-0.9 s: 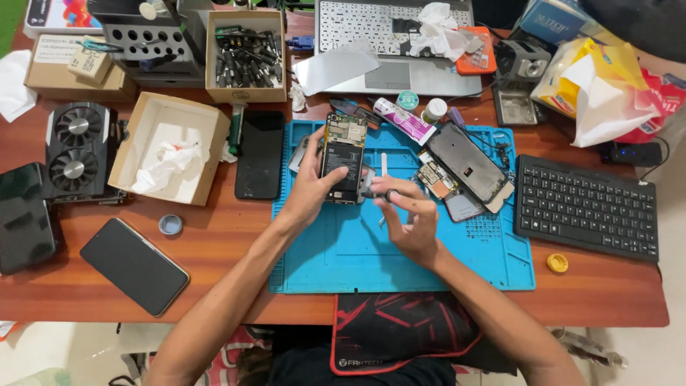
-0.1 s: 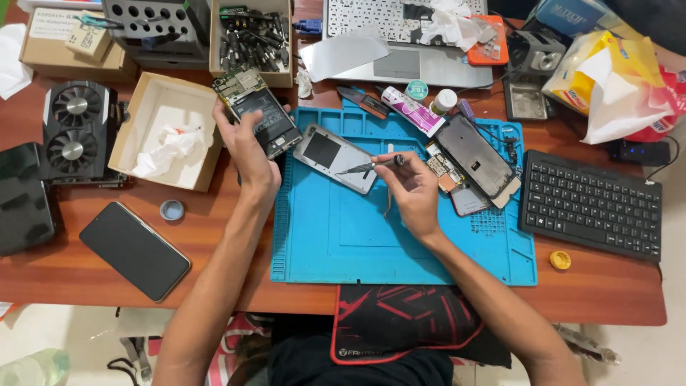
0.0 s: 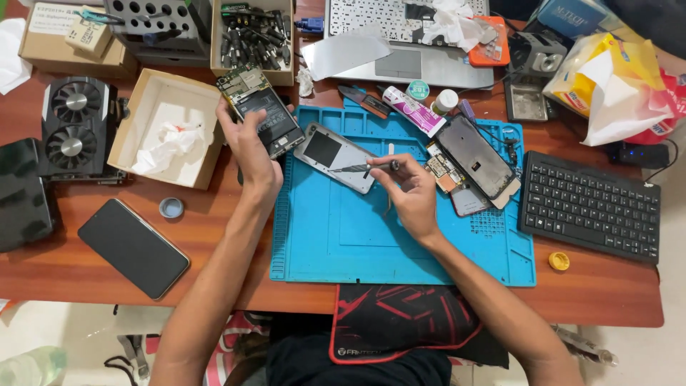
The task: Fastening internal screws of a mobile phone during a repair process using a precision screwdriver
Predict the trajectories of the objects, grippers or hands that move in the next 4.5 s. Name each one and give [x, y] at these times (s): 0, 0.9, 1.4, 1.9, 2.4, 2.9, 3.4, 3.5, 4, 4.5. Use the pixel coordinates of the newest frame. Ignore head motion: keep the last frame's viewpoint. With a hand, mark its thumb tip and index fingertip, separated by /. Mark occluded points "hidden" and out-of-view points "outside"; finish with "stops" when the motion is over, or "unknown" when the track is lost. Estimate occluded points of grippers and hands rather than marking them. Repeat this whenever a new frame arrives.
opened phone with exposed battery and circuit board: [260, 112] [260, 111] [283, 113] [339, 138] [341, 140] stops
silver precision screwdriver: [367, 167] [356, 169] [393, 151] [413, 145] [412, 148] [414, 149] [412, 157] stops
left hand: [257, 115]/[229, 96] [261, 117]/[231, 95] [291, 113]/[253, 77] [364, 153]/[362, 134] [365, 154]/[360, 140] [362, 149]/[360, 144] [364, 154]/[364, 151] stops
right hand: [371, 171]/[373, 161] [366, 176]/[366, 166] [402, 151]/[403, 143] [430, 149]/[433, 140] [428, 152]/[432, 145] [431, 153]/[435, 146] [425, 158]/[428, 154] [426, 160]/[430, 155] stops

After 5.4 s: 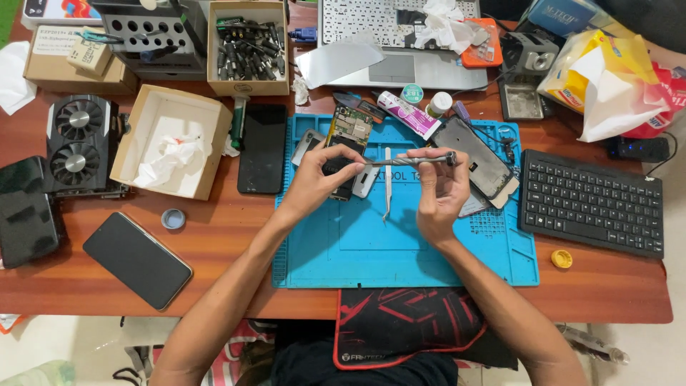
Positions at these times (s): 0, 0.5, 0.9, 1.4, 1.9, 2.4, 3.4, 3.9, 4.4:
opened phone with exposed battery and circuit board: [346, 152] [354, 159] [354, 159] [355, 161] [366, 177] [370, 184] [373, 194] [373, 199] [375, 201]
silver precision screwdriver: [415, 161] [409, 167] [408, 169] [427, 168] [438, 171] [436, 175] [423, 176] [419, 182] [425, 172]
left hand: [363, 163]/[364, 161] [364, 175]/[368, 174] [366, 173]/[367, 174] [363, 164]/[363, 170] [375, 178]/[373, 183] [378, 180]/[376, 187] [384, 188]/[376, 197] [383, 192]/[379, 198] [385, 201]/[384, 206]
right hand: [426, 162]/[428, 155] [417, 164]/[417, 160] [413, 167]/[417, 163] [425, 171]/[439, 166] [440, 174]/[468, 188] [439, 176]/[467, 190] [423, 178]/[447, 189] [403, 188]/[438, 193] [421, 187]/[454, 184]

